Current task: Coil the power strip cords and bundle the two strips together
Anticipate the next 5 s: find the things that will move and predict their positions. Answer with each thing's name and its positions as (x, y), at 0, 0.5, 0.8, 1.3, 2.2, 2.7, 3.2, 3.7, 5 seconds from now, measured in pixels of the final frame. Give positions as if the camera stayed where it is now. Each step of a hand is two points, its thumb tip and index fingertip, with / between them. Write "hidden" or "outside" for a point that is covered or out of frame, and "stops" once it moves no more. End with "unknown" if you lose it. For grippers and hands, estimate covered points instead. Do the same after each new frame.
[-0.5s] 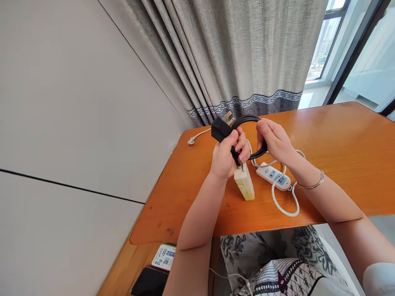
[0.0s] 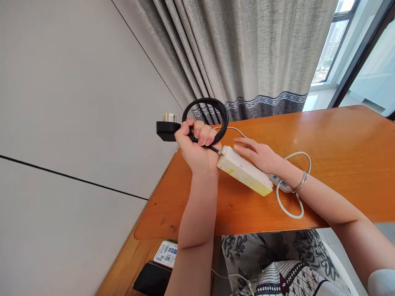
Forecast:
cream power strip with black cord: (245, 171) (264, 143) (260, 128) (257, 131) (329, 119) (327, 119) (325, 122) stops
white power strip with blue sockets and white cord: (280, 183) (280, 183) (280, 183) (280, 183) (280, 183) (280, 183) (280, 183) (278, 178) (256, 171)
left hand: (184, 111)/(191, 126) (236, 120)/(231, 136) (243, 126)/(251, 133) (241, 125)/(252, 128) (241, 145)/(241, 145) (242, 147)/(243, 146) (244, 147)/(244, 147) (276, 168)/(280, 168) (253, 142)/(250, 140)
right hand: (241, 158)/(230, 144) (250, 158)/(245, 143) (257, 130)/(251, 125) (255, 130)/(251, 132) (326, 117)/(330, 120) (324, 118)/(331, 126) (341, 116)/(326, 123) (281, 113)/(283, 124) (275, 153)/(269, 143)

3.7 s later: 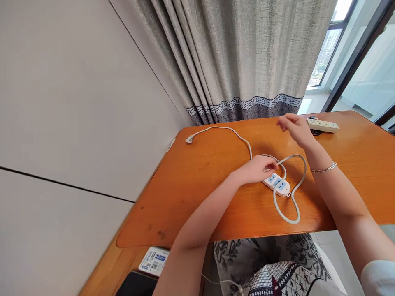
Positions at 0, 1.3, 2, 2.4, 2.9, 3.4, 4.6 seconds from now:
white power strip with blue sockets and white cord: (275, 182) (252, 174) (236, 148) (253, 142) (241, 142) (259, 186) (233, 160)
left hand: (272, 171)/(276, 171) (249, 144)/(246, 143) (217, 112)/(224, 127) (261, 144)/(269, 138) (250, 134)/(251, 137) (256, 132)/(254, 156) (217, 126)/(241, 123)
right hand: (279, 116)/(280, 127) (271, 155)/(266, 146) (262, 148)/(256, 144) (248, 170)/(249, 159) (267, 159)/(253, 138) (272, 133)/(258, 138) (260, 160)/(249, 154)

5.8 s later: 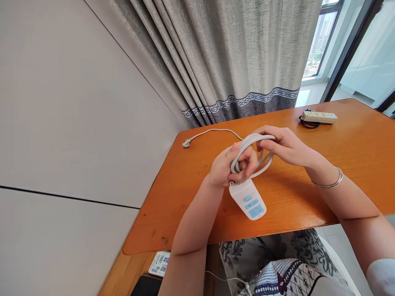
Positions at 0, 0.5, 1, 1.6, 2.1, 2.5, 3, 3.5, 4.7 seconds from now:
white power strip with blue sockets and white cord: (248, 199) (244, 196) (243, 193) (246, 198) (246, 200) (245, 202) (251, 196) (228, 166) (246, 202)
left hand: (237, 136)/(238, 160) (232, 133)/(240, 154) (246, 143)/(242, 158) (248, 146)/(243, 159) (249, 139)/(241, 160) (249, 139)/(243, 163) (221, 130)/(247, 153) (217, 128)/(228, 139) (260, 174)/(251, 166)
right hand: (257, 142)/(250, 144) (256, 149)/(252, 152) (269, 127)/(253, 127) (264, 128)/(260, 141) (265, 131)/(263, 150) (267, 137)/(262, 151) (250, 135)/(247, 153) (252, 166)/(248, 162) (264, 139)/(244, 138)

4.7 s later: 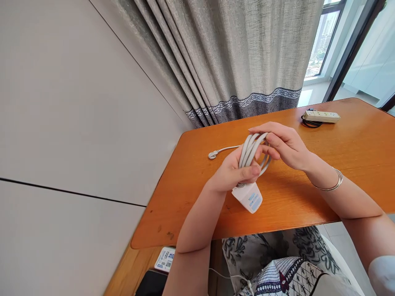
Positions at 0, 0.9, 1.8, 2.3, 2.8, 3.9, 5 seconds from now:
white power strip with blue sockets and white cord: (248, 196) (225, 162) (247, 190) (238, 171) (233, 142) (239, 159) (253, 140)
left hand: (261, 168)/(252, 162) (177, 121)/(193, 131) (243, 144)/(253, 164) (191, 116)/(207, 138) (253, 136)/(246, 141) (188, 111)/(199, 130) (244, 139)/(251, 134)
right hand: (265, 136)/(246, 135) (251, 168)/(242, 155) (266, 135)/(253, 133) (249, 160)/(244, 154) (252, 163)/(251, 165) (247, 177)/(244, 161) (260, 129)/(254, 136)

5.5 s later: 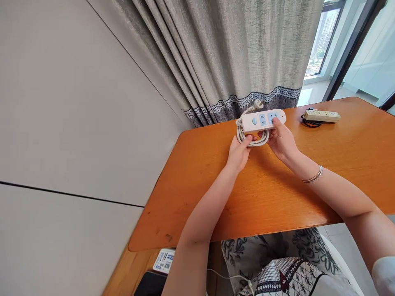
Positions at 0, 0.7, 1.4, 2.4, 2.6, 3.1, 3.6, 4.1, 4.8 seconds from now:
white power strip with blue sockets and white cord: (263, 121) (251, 128) (250, 132) (347, 138) (348, 137) (346, 140) (342, 143) stops
left hand: (249, 132)/(246, 131) (234, 138)/(229, 144) (225, 130)/(231, 137) (252, 149)/(254, 148) (252, 149)/(254, 149) (254, 151)/(257, 151) (256, 153)/(257, 152) (256, 153)/(257, 152) (258, 156)/(260, 154)
right hand: (272, 116)/(266, 118) (259, 127)/(253, 128) (256, 130)/(252, 133) (354, 140)/(355, 138) (353, 141)/(353, 141) (350, 141)/(363, 140) (292, 152)/(294, 139) (261, 176)/(257, 164) (261, 176)/(258, 164)

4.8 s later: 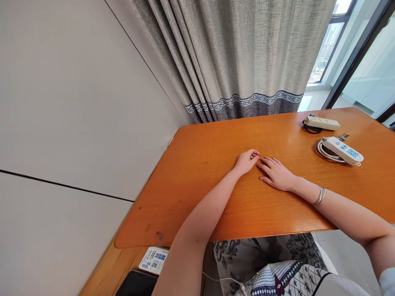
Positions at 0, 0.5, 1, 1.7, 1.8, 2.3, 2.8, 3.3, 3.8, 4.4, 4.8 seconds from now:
white power strip with blue sockets and white cord: (343, 150) (343, 150) (343, 150) (343, 150) (343, 150) (343, 150) (343, 150) (343, 150) (343, 150) (341, 150) (307, 151)
right hand: (260, 178)/(257, 166) (259, 178)/(258, 165) (260, 178)/(257, 166) (260, 178)/(257, 166) (260, 178)/(257, 166) (260, 178)/(257, 166) (259, 178)/(257, 166) (261, 178)/(257, 166) (320, 135)/(331, 125) (328, 150)/(337, 147) (297, 152)/(303, 147)

